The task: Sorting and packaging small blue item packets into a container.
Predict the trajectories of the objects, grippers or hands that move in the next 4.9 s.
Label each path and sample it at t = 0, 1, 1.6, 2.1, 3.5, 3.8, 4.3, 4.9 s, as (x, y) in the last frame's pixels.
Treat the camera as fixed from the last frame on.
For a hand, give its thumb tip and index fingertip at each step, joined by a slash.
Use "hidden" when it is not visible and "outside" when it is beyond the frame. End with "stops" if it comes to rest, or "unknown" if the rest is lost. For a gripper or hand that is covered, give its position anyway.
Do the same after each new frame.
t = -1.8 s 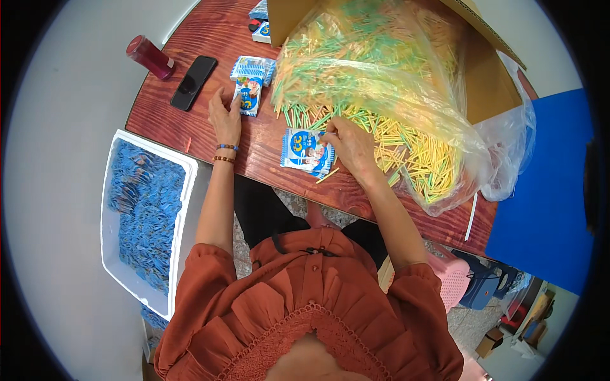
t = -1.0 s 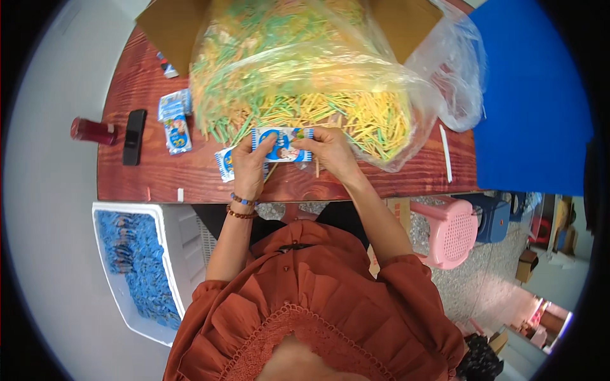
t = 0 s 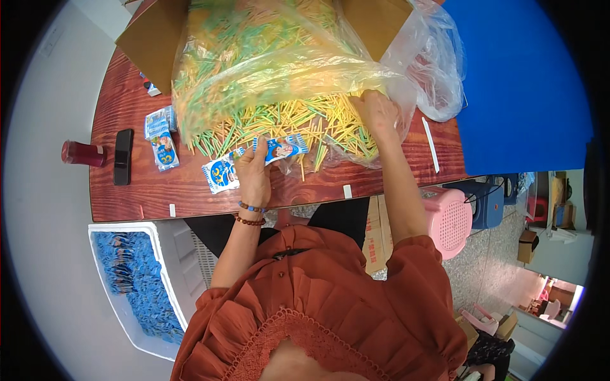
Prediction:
blue and white candy packet: (279, 149) (282, 151) (284, 150) (287, 150) (270, 115) (237, 116) (208, 124) (213, 127)
bunch of yellow candy sticks: hidden (365, 101) (360, 113) (336, 127) hidden hidden hidden hidden
left hand: (260, 141)/(271, 144) (264, 144)/(274, 147) (266, 144)/(277, 148) (270, 142)/(281, 145) (256, 123)/(272, 110) (223, 132)/(234, 114) (195, 144)/(194, 126) (204, 139)/(203, 132)
right hand: (353, 96)/(363, 100) (357, 102)/(358, 103) (360, 108)/(352, 103) (331, 125)/(321, 122) (274, 133)/(277, 105) (245, 115)/(247, 112) (216, 118)/(217, 117) (225, 121)/(222, 121)

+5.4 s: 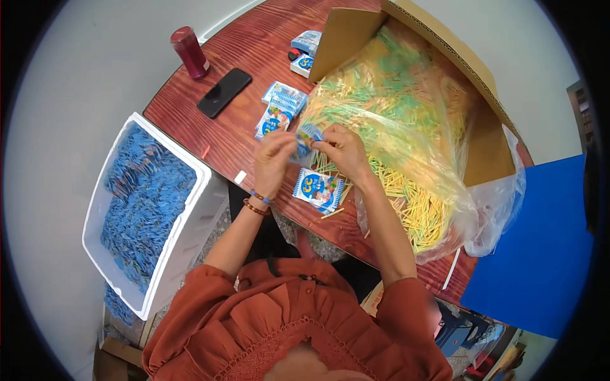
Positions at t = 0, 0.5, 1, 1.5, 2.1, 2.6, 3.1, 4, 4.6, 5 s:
blue and white candy packet: (307, 140) (271, 132) stops
blue and white candy packet: (317, 189) (317, 189) (317, 190) (340, 188) (366, 205) (364, 211) (363, 208) (364, 211) (375, 216) (383, 213)
bunch of yellow candy sticks: hidden hidden hidden hidden hidden hidden hidden (429, 208) (434, 211) (435, 225)
left hand: (293, 149)/(295, 144) (259, 133)/(255, 124) (267, 142)/(250, 121) (331, 177)/(329, 162) (355, 191)/(356, 189) (350, 194)/(352, 191) (350, 191)/(352, 189) (351, 194)/(354, 191) (363, 199)/(365, 196) (369, 194)/(373, 199)
right hand: (318, 146)/(317, 143) (281, 129)/(284, 136) (330, 185)/(339, 179) (353, 180)/(350, 182) (369, 206)/(365, 208) (424, 222)/(428, 226) (422, 221)/(429, 213) (426, 206)/(423, 200) (442, 205)/(438, 201) (442, 224)/(444, 218)

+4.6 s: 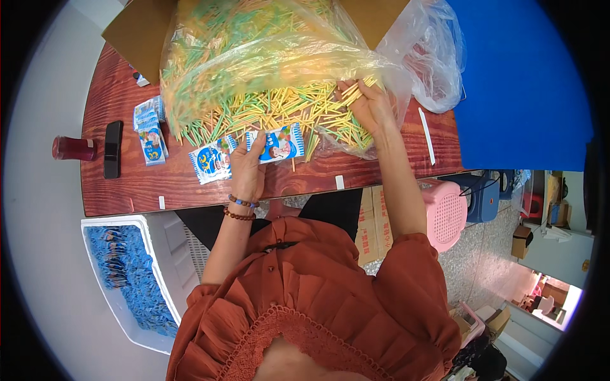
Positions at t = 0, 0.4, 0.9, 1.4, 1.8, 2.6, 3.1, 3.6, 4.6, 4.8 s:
blue and white candy packet: (275, 145) (278, 136) (274, 137) (273, 130) (270, 113) (205, 125) (159, 149) (158, 149) (153, 153) (153, 153)
blue and white candy packet: (213, 160) (213, 160) (213, 160) (213, 160) (213, 160) (213, 160) (213, 160) (209, 155) (252, 144) (251, 146)
bunch of yellow candy sticks: (356, 91) (349, 107) (331, 109) (302, 113) hidden hidden hidden hidden hidden hidden
left hand: (261, 135)/(263, 130) (260, 127)/(271, 127) (257, 127)/(269, 127) (256, 123)/(271, 120) (247, 113)/(264, 102) (201, 136)/(197, 122) (163, 152)/(145, 148) (154, 157)/(136, 155) (245, 138)/(246, 135) (240, 136)/(244, 134)
right hand: (360, 79)/(354, 78) (357, 100)/(354, 92) (342, 104)/(335, 92) (294, 113)/(285, 96) (283, 107)/(276, 84) (212, 115)/(210, 116) (164, 129)/(176, 126) (231, 141)/(237, 135) (270, 139)/(277, 147) (277, 133)/(277, 140)

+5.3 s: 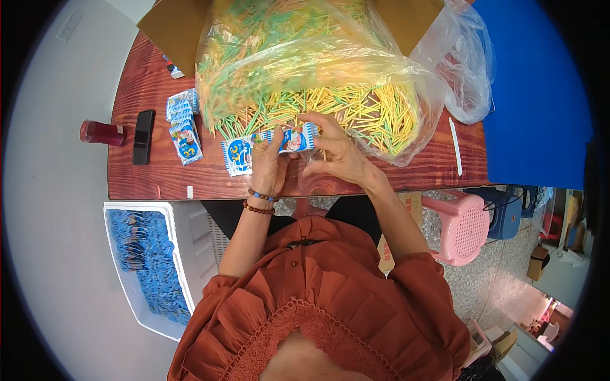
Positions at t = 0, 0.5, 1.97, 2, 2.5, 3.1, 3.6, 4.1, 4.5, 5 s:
blue and white candy packet: (291, 139) (299, 140) (302, 144) (302, 143) (305, 143) (302, 139) (301, 132) (314, 109) (304, 106) (246, 98)
bunch of yellow candy sticks: hidden hidden (390, 103) (389, 104) (384, 106) (349, 122) (336, 118) (336, 95) hidden hidden
left hand: (278, 129)/(288, 133) (280, 131)/(292, 138) (283, 134)/(295, 139) (284, 134)/(296, 139) (287, 133)/(298, 139) (286, 129)/(301, 135) (283, 123)/(301, 123) (293, 104)/(310, 108) (286, 102)/(304, 100) (230, 113)/(241, 102)
right hand: (308, 161)/(301, 145) (338, 138)/(332, 131) (388, 94)/(382, 92) (388, 94)/(382, 92) (377, 107)/(373, 103) (347, 118)/(340, 111) (323, 119)/(315, 114) (339, 80)/(318, 78) (320, 83)/(313, 60) (262, 92)/(255, 91)

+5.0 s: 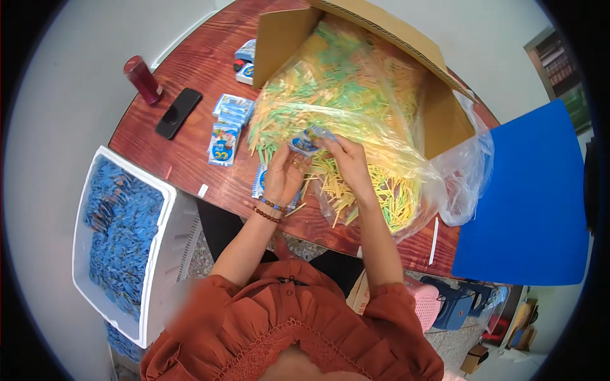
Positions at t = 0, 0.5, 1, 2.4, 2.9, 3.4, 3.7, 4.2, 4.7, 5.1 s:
blue and white candy packet: (310, 142) (225, 147) (228, 153) stops
blue and white candy packet: (264, 182) (264, 182) (272, 178) (318, 192) (319, 189) (326, 192) (320, 190) (321, 190) (325, 193) (333, 194)
bunch of yellow candy sticks: hidden hidden hidden hidden hidden hidden hidden hidden (404, 181) (393, 191)
left hand: (283, 145)/(296, 140) (215, 164)/(207, 155) (229, 161)/(214, 148) (309, 177)/(312, 180) (310, 177)/(314, 176) (314, 180)/(318, 185) (307, 178)/(312, 182) (306, 179)/(311, 182) (314, 180)/(318, 184) (322, 185)/(327, 188)
right hand: (325, 144)/(317, 140) (233, 132)/(236, 139) (281, 172)/(290, 165) (334, 190)/(331, 190) (358, 190)/(357, 185) (337, 211)/(337, 199) (396, 173)/(396, 172) (391, 171)/(392, 169) (401, 182)/(397, 178) (397, 188)/(393, 184)

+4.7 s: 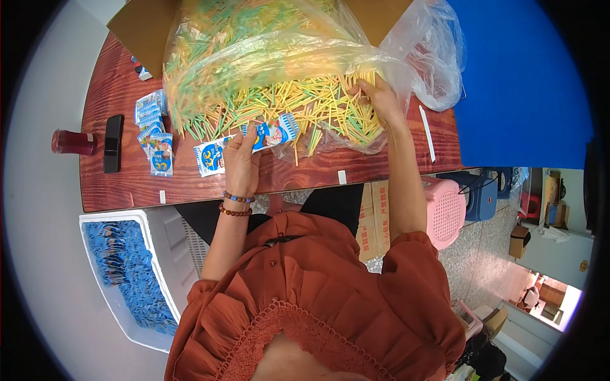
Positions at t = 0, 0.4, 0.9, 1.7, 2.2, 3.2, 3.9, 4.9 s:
blue and white candy packet: (271, 133) (281, 131) (290, 131) (280, 122) (268, 103) hidden (210, 101) (163, 145)
bunch of yellow candy sticks: (362, 81) (351, 97) (333, 106) hidden hidden hidden hidden hidden
left hand: (250, 128)/(258, 128) (263, 127)/(270, 127) (272, 126)/(279, 124) (260, 120)/(271, 115) (245, 107)/(257, 97) unknown
right hand: (359, 83)/(354, 81) (353, 91)/(347, 89) (335, 99)/(316, 98) (287, 112)/(282, 84) (275, 101)/(274, 78) (273, 83)/(267, 80) (215, 109)/(222, 107) (165, 125)/(170, 120)

